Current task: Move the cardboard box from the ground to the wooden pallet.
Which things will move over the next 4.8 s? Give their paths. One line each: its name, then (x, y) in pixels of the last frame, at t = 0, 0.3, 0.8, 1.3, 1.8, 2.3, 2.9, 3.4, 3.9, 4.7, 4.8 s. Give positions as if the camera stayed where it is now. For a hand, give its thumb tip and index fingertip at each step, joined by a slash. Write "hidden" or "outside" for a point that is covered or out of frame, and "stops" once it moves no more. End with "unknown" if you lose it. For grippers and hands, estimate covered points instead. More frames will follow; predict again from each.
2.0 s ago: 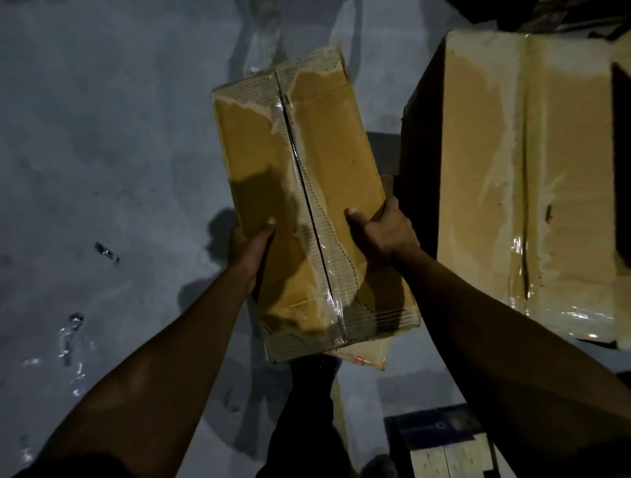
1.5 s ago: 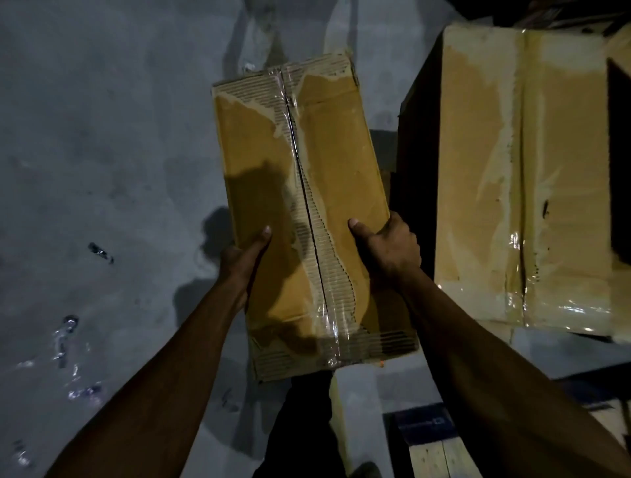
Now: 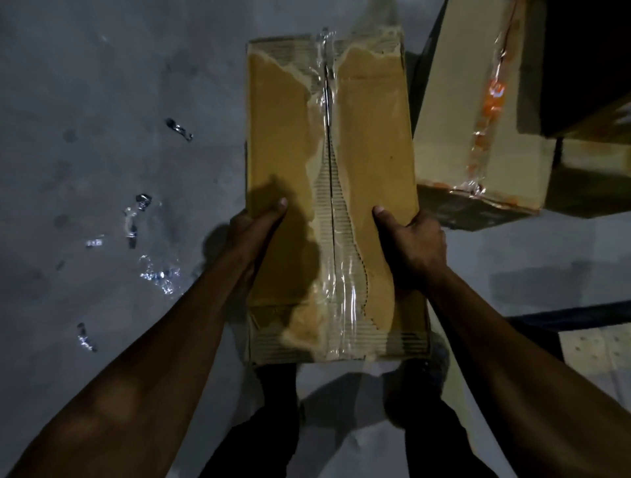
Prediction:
cardboard box with torn top and clear tape: (333, 197) (339, 183) (326, 127) stops
cardboard box with yellow-brown tape: (588, 64) (588, 64) (588, 64) (588, 64) (588, 64) outside outside outside outside hidden hidden
left hand: (287, 205)/(282, 209) (301, 198)/(287, 205) (327, 216)/(313, 209) outside unknown
right hand: (374, 200)/(399, 212) (365, 205)/(395, 201) (402, 230)/(431, 220) outside unknown

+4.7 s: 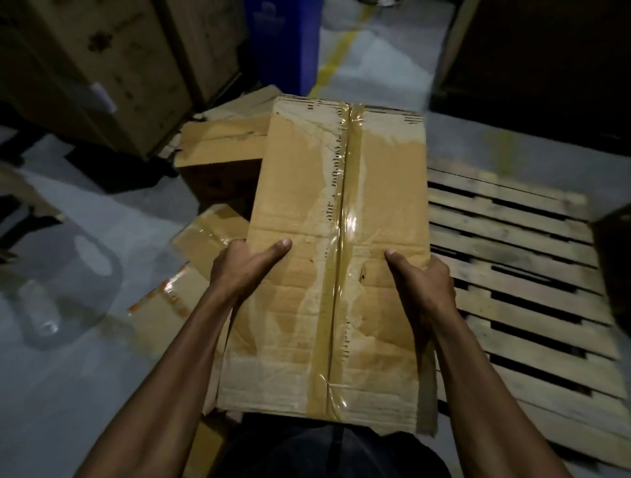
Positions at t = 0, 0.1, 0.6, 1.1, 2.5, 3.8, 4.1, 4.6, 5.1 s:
cardboard box with yellow-brown tape: (337, 258) (355, 265) (536, 260) (628, 214) outside (568, 220) (570, 217) (580, 207) (583, 216)
left hand: (288, 237)/(272, 255) (324, 244)/(306, 263) (627, 226)/(586, 247) outside outside (577, 201)/(560, 203) (576, 215)/(557, 208) (572, 243)/(563, 243) (569, 242)/(556, 244)
right hand: (389, 245)/(403, 255) (428, 256)/(439, 266) outside outside outside (623, 209)/(623, 217) (622, 224)/(628, 229) outside outside

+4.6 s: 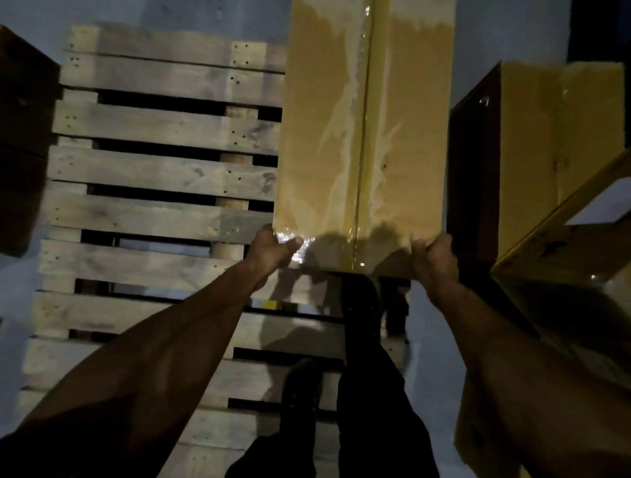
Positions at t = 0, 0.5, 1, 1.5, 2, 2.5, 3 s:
cardboard box with yellow-brown tape: (363, 128) (358, 152) (353, 159) (350, 167) (350, 164) (347, 172) (347, 172)
left hand: (298, 242)/(292, 236) (292, 242)/(284, 237) (289, 260)/(277, 254) (302, 303)/(271, 252) (284, 292)/(268, 244) (281, 373)/(266, 343) unknown
right hand: (415, 234)/(434, 240) (412, 242)/(430, 244) (406, 259)/(424, 259) (360, 299)/(406, 259) (364, 305)/(404, 258) (360, 398)/(391, 360) outside

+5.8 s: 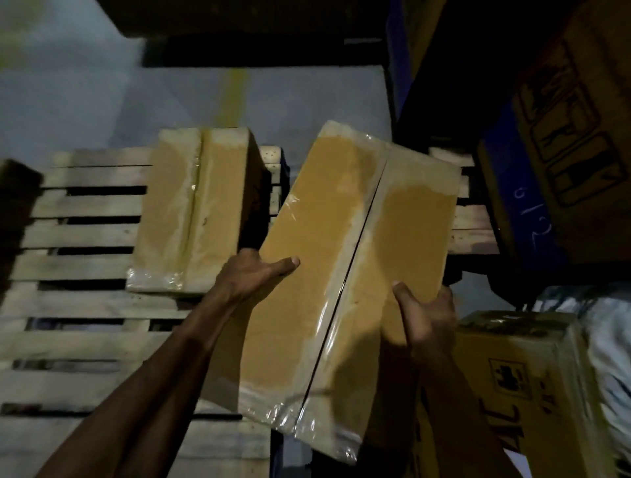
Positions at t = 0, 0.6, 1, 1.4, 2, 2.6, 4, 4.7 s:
cardboard box with clear tape: (345, 286) (46, 457) outside outside outside outside (130, 216) (122, 209)
left hand: (297, 258)/(273, 278) outside outside outside outside outside (64, 221)/(57, 221) (47, 276)/(48, 273)
right hand: (396, 281)/(431, 283) outside outside outside outside outside (119, 235)/(136, 213) (99, 299)/(114, 255)

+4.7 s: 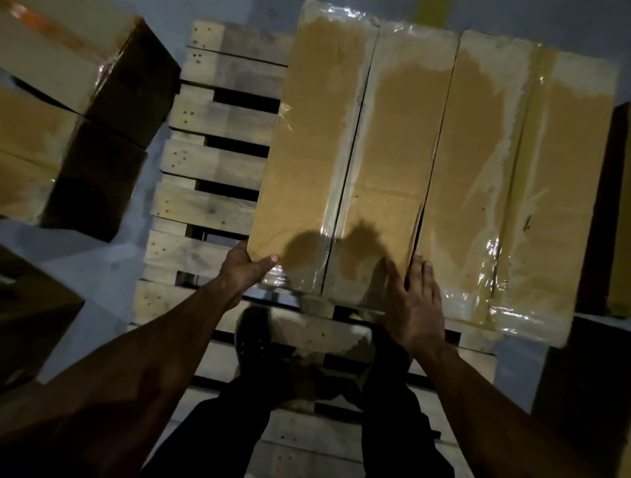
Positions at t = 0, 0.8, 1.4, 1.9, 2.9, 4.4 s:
cardboard box with clear tape: (350, 158) (354, 150) (334, 157) (334, 157) (334, 157) hidden
left hand: (276, 257)/(261, 246) (272, 255)/(261, 248) (308, 294)/(286, 279) (394, 408)/(370, 371) unknown
right hand: (367, 315)/(396, 254) (379, 310)/(390, 253) (416, 324)/(414, 283) (498, 426)/(513, 378) unknown

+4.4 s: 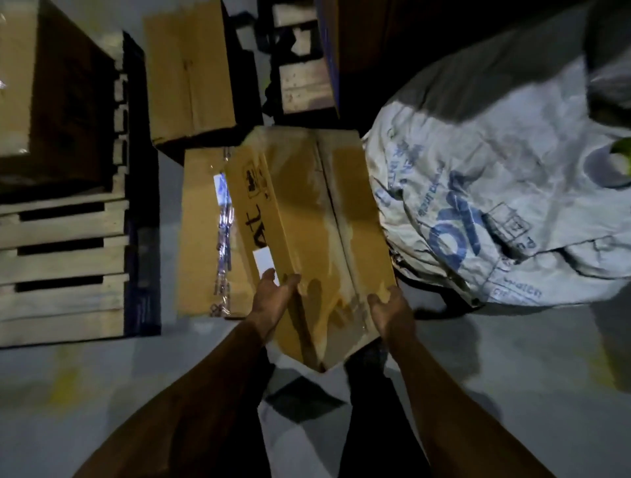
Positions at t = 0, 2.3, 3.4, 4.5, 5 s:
boAt cardboard box with white label: (311, 241) (243, 257) (103, 299) (130, 246) (146, 241)
left hand: (295, 274)/(278, 270) (177, 269)/(181, 272) (55, 306)/(46, 310) (83, 278)/(101, 268) (124, 276)/(113, 260)
right hand: (371, 292)/(388, 288) (322, 249)/(321, 266) (200, 302)/(207, 304) (215, 266)/(245, 262) (214, 263)/(245, 260)

